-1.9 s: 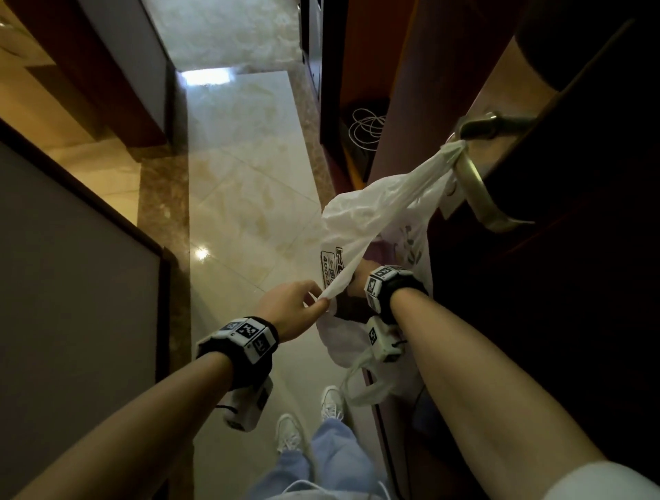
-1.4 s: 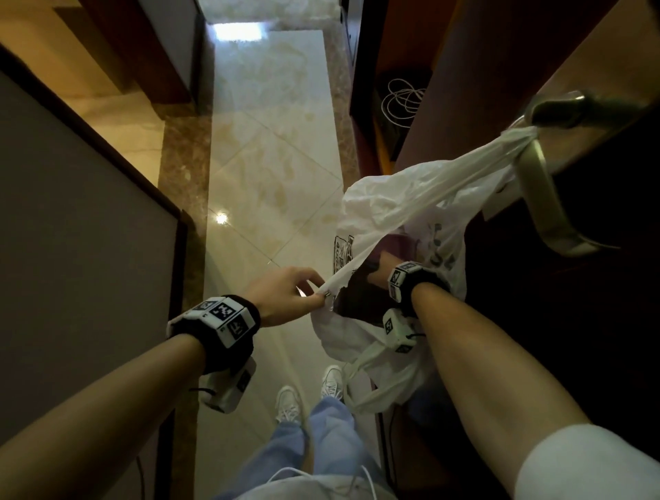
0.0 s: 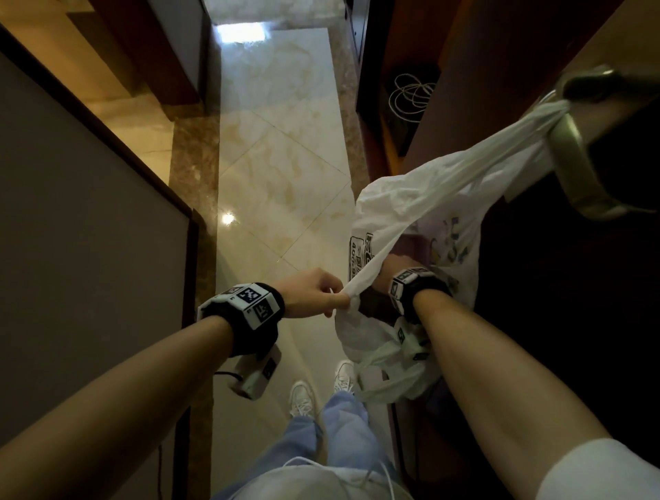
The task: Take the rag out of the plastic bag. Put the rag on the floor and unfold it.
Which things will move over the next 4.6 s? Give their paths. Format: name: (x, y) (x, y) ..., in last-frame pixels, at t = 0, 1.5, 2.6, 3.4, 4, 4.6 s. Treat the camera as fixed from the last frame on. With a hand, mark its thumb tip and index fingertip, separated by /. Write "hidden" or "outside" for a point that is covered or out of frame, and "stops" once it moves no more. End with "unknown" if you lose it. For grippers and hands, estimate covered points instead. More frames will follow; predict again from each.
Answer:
white plastic bag: (412, 258) (412, 277) (412, 277) (412, 277) hidden hidden
gray rag with blue edging: (378, 304) outside outside outside (230, 464) (232, 473)
left hand: (353, 302)/(344, 309) (287, 493)/(292, 462) outside (226, 475)/(229, 463) (225, 441)/(222, 422) (230, 446)/(228, 431)
right hand: (366, 276)/(376, 278) outside/(330, 487) outside (270, 494)/(278, 477) (256, 438)/(262, 418) (261, 452)/(260, 444)

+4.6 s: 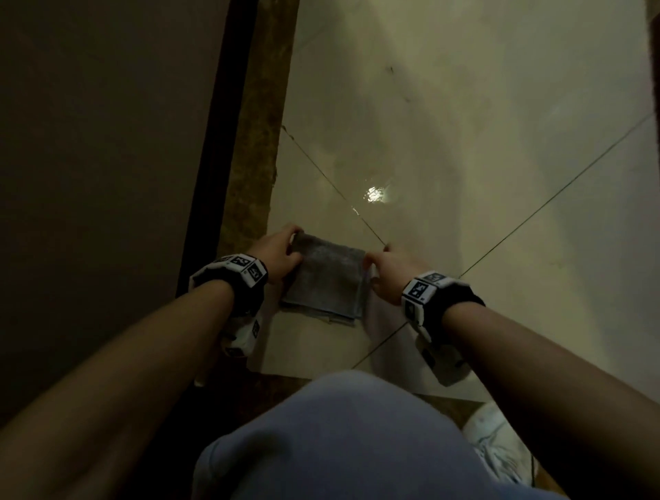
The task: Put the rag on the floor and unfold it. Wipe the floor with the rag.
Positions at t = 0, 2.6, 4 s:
gray rag with blue edging: (326, 278) (314, 324) (312, 327)
left hand: (303, 255)/(300, 231) (304, 346)/(308, 293) (300, 348)/(306, 296)
right hand: (374, 278)/(368, 267) (338, 362)/(319, 326) (340, 381)/(311, 327)

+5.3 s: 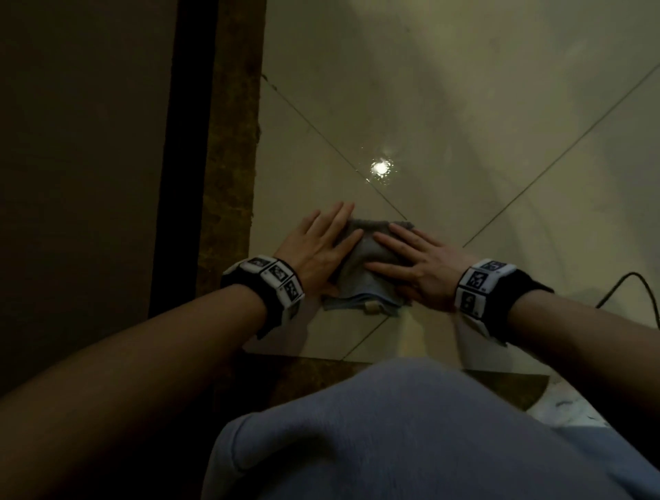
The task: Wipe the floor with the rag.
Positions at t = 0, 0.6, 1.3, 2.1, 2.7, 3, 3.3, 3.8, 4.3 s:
gray rag with blue edging: (366, 265) (412, 286) (449, 286) (510, 248) (504, 289) (530, 318) (585, 285) (589, 309) (592, 300)
left hand: (341, 292)/(359, 225) (384, 310)/(407, 255) (413, 314)/(440, 257) (461, 254)/(499, 211) (467, 281)/(508, 254) (492, 314)/(524, 286) (534, 284)/(561, 253) (548, 300)/(579, 274) (543, 283)/(577, 258)
right hand: (390, 287)/(368, 262) (442, 323)/(418, 291) (483, 321)/(455, 289) (575, 270)/(545, 231) (504, 351)/(470, 302) (543, 372)/(495, 330) (590, 315)/(547, 299) (588, 318)/(579, 306) (586, 304)/(595, 293)

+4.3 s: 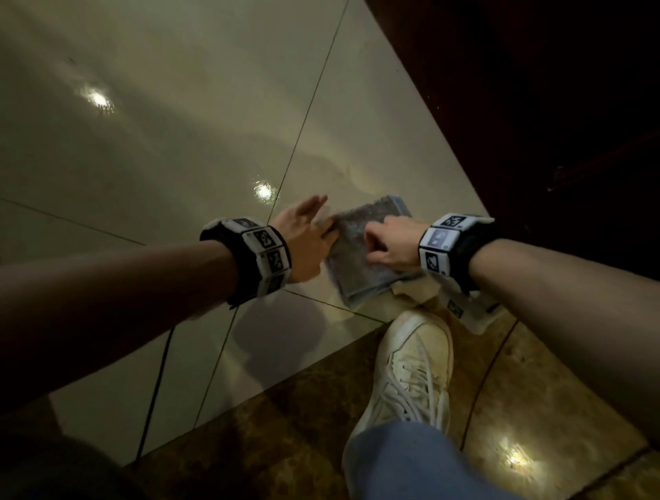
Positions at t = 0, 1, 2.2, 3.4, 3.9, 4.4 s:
gray rag with blue edging: (371, 250) (347, 207) (221, 306) (223, 179) (209, 168) (193, 156)
left hand: (323, 259)/(343, 223) (273, 219)/(277, 182) (185, 227)/(182, 190) (134, 228)/(126, 200) (26, 235)/(11, 198) outside
right hand: (366, 258)/(374, 243) (327, 237)/(316, 193) (240, 345)/(199, 325) (228, 216)/(196, 187) unknown

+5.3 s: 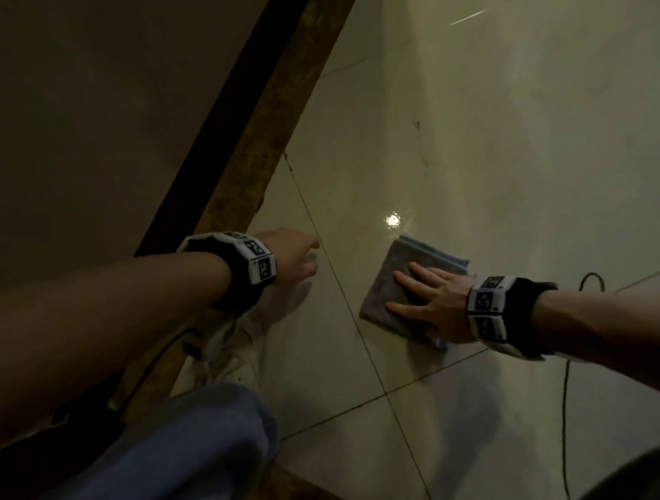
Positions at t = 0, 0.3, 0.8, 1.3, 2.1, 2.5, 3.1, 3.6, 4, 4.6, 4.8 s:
gray rag with blue edging: (415, 292) (361, 299) (343, 296) (330, 233) (288, 237) (302, 198) (318, 188) (343, 218) (400, 204) (429, 220) (514, 242)
left hand: (319, 261)/(318, 241) (315, 234)/(312, 218) (299, 241)/(298, 228) (273, 225)/(271, 217) (260, 211)/(258, 203) (266, 206)/(267, 199) (265, 207)/(263, 195) (311, 211)/(307, 202) (310, 203)/(307, 189) (359, 200)/(354, 187) (409, 209)/(406, 196)
right hand: (421, 332)/(384, 302) (376, 346)/(331, 313) (357, 333)/(319, 305) (313, 260)/(299, 227) (283, 268)/(261, 241) (275, 232)/(267, 197) (295, 214)/(293, 179) (319, 253)/(311, 215) (364, 222)/(379, 183) (402, 234)/(410, 200) (481, 248)/(501, 216)

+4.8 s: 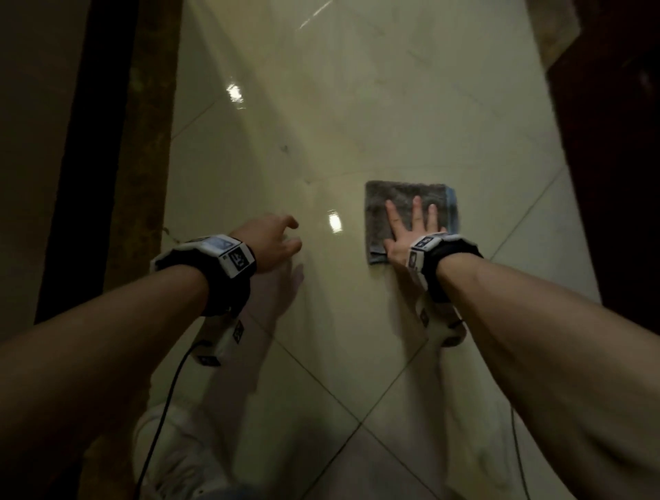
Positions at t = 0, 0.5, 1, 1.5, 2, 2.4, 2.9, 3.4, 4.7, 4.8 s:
gray rag with blue edging: (410, 223) (426, 221) (426, 184) (388, 180) (375, 184) (357, 190) (373, 162) (373, 162) (336, 154) (315, 154)
left hand: (299, 238)/(295, 224) (354, 203)/(344, 185) (366, 190)/(356, 179) (337, 179)/(327, 163) (358, 200)/(346, 178) (325, 200)/(313, 197) (310, 181)/(301, 169) (284, 136)/(287, 125) (289, 66)/(291, 68) (280, 58)/(281, 63)
right hand: (386, 240)/(390, 204) (397, 241)/(407, 201) (387, 218)/(400, 165) (357, 223)/(360, 170) (357, 209)/(351, 177) (342, 222)/(329, 184) (347, 183)/(351, 148) (353, 190)/(352, 148) (310, 188)/(313, 136) (291, 185)/(291, 137)

